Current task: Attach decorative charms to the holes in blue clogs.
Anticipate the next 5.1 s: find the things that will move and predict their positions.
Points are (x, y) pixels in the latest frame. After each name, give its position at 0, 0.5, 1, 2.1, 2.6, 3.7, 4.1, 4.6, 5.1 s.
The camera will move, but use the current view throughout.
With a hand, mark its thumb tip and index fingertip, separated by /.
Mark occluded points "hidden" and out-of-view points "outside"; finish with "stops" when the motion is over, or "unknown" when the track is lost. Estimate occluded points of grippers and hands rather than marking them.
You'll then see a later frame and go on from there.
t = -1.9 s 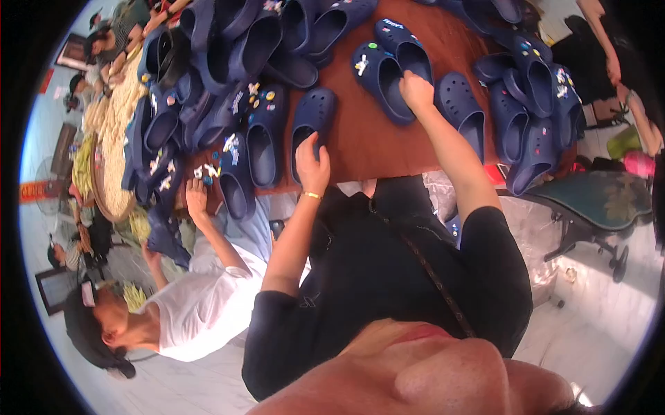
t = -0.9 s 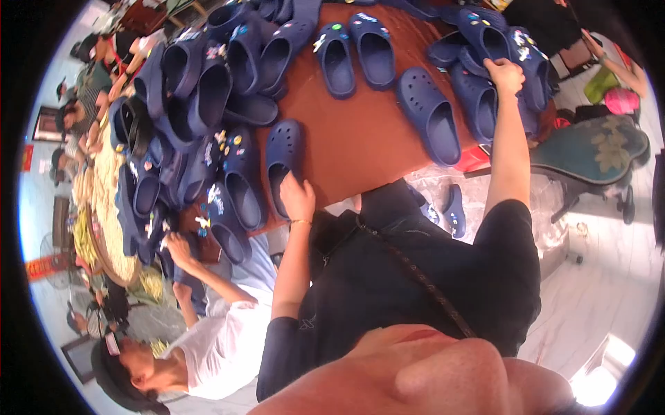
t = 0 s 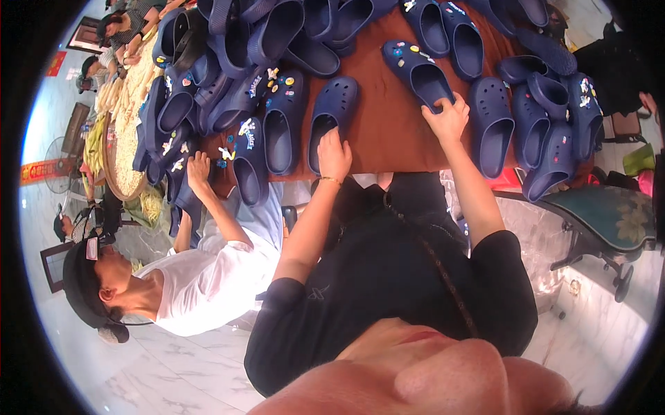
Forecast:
navy clog with mostly empty holes: (332, 116) (351, 118) stops
navy clog with small colorful charms: (418, 76) (418, 108) stops
small white charm: (426, 56) (426, 56) hidden (353, 93) (353, 90) (360, 91) stops
round yellow charm: (415, 49) (415, 49) (415, 49) (415, 49) (415, 49) (415, 49) (415, 49) (415, 49) (405, 86)
left hand: (346, 143)/(336, 130) (368, 138)/(355, 131) stops
right hand: (428, 111)/(439, 108) (447, 89)/(459, 86) (441, 83)/(442, 82) (377, 88)/(371, 83) (373, 89)/(371, 85) (365, 86)/(368, 82) (368, 94)/(374, 83) (381, 79)/(386, 74) (421, 78)/(424, 73)

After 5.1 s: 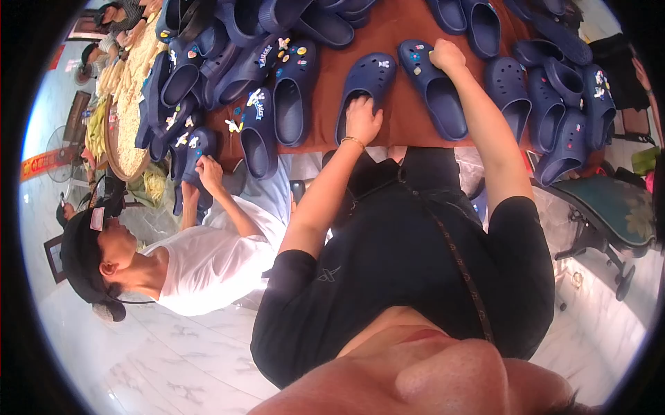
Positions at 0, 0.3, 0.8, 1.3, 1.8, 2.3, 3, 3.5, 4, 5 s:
round yellow charm: (431, 53) (429, 54) (405, 54) (378, 57) (365, 65) (357, 55) (389, 54) (368, 64) (367, 65) (350, 60)
right hand: (437, 55)/(440, 50) (433, 55)/(437, 51) (434, 50)/(440, 48) (381, 60)/(383, 55) (367, 65)/(372, 55) (360, 55)/(364, 53) (392, 51)/(380, 53) (364, 60)/(372, 65) (366, 63)/(373, 56) (360, 56)/(359, 52)

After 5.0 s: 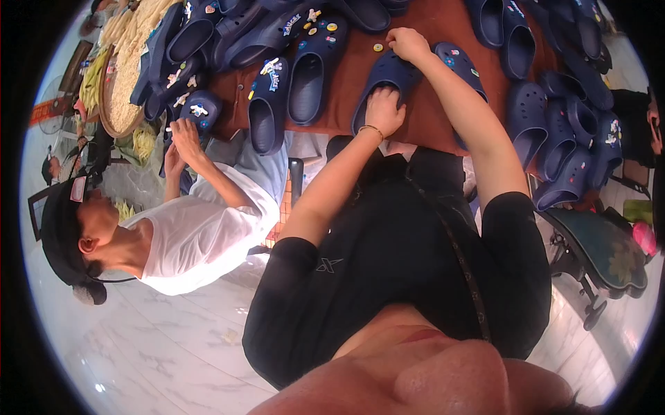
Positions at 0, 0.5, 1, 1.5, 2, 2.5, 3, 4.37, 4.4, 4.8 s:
round yellow charm: (378, 47) (378, 31) (411, 68) (413, 80) (411, 80) (410, 78) hidden hidden hidden hidden
left hand: (404, 108)/(397, 94) (409, 112)/(399, 97) (406, 85)/(402, 73) (405, 89)/(406, 81) (404, 87)/(402, 81) (402, 87)/(402, 83) (390, 104)/(389, 102) (403, 107)/(391, 94) stops
right hand: (391, 45)/(390, 41) (382, 38)/(384, 34) (422, 68)/(406, 60) (417, 83)/(407, 74) (418, 86)/(410, 75) (414, 86)/(410, 76) outside (466, 70)/(475, 70) (467, 69)/(475, 69) (469, 65)/(477, 62)

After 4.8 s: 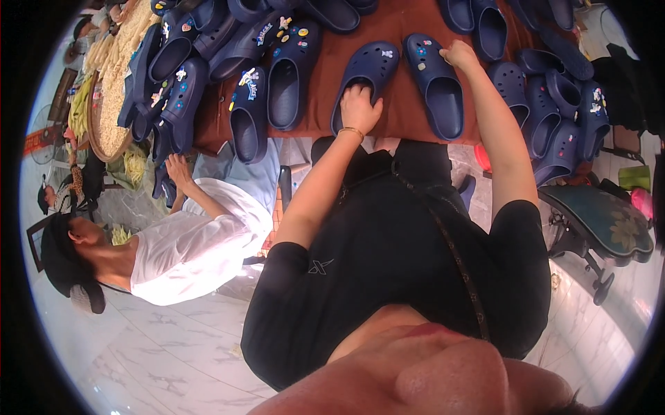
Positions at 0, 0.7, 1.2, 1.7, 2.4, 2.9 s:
blue flower charm: (421, 53) (423, 49) hidden hidden (386, 70) (381, 72)
right hand: (443, 53)/(451, 49) (427, 46)/(433, 39) (422, 55)/(423, 51) (415, 50)/(418, 47) (387, 74)/(388, 71) (386, 80)/(393, 72)

